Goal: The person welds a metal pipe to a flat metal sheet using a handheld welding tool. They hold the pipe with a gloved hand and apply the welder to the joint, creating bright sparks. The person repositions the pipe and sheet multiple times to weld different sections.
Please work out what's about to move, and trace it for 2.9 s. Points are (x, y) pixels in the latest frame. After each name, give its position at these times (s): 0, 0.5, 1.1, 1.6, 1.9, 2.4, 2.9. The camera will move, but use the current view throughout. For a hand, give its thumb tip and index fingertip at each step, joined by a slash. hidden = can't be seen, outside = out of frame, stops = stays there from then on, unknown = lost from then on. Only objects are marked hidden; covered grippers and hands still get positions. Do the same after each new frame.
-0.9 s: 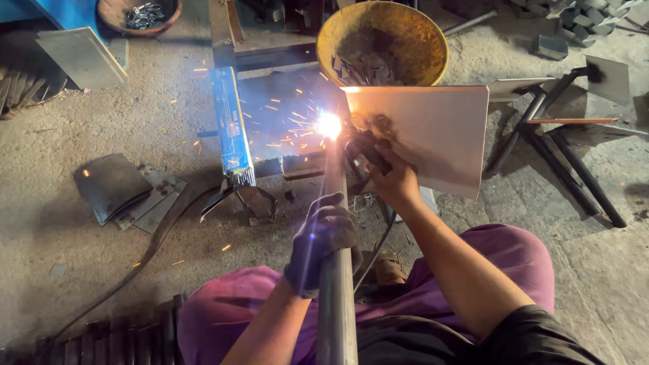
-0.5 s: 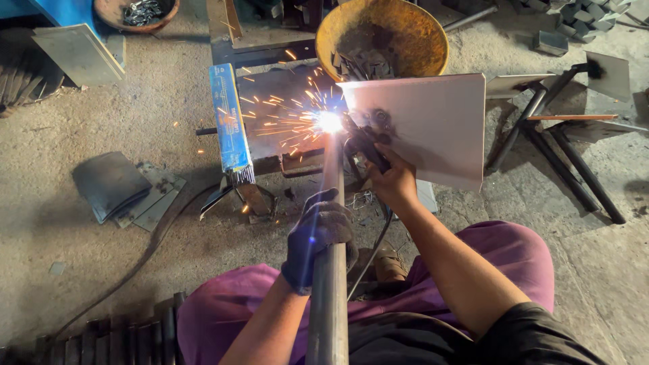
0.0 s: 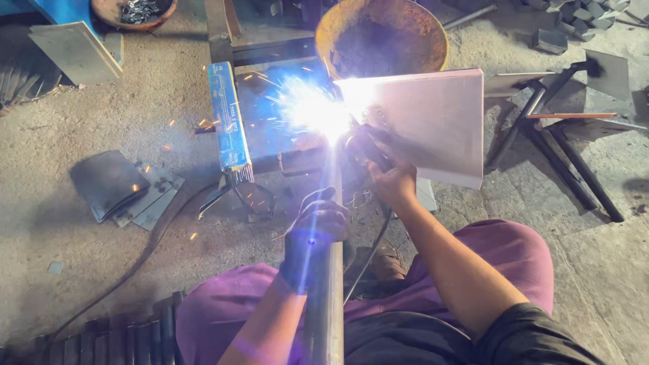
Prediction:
long steel pipe: (327, 246) (326, 246) (330, 245) (333, 246) (333, 245) (323, 238) (306, 181)
flat grey metal sheet: (417, 126) (418, 121) (421, 122) (425, 127) (426, 124) (423, 111) (446, 86)
welding electrode holder: (369, 149) (369, 150) (370, 150) (368, 150) (368, 148) (405, 153) (586, 266)
left hand: (323, 204)/(328, 208) (314, 200)/(328, 197) (326, 217)/(334, 191) (351, 237)/(349, 236) (339, 223)/(349, 218) (343, 215)/(338, 211) (351, 163)/(322, 159)
right hand: (369, 162)/(377, 144) (369, 163)/(380, 146) (374, 167)/(380, 149) (370, 164)/(381, 149) (371, 164)/(380, 150) (415, 171)/(423, 145) (616, 282)/(571, 261)

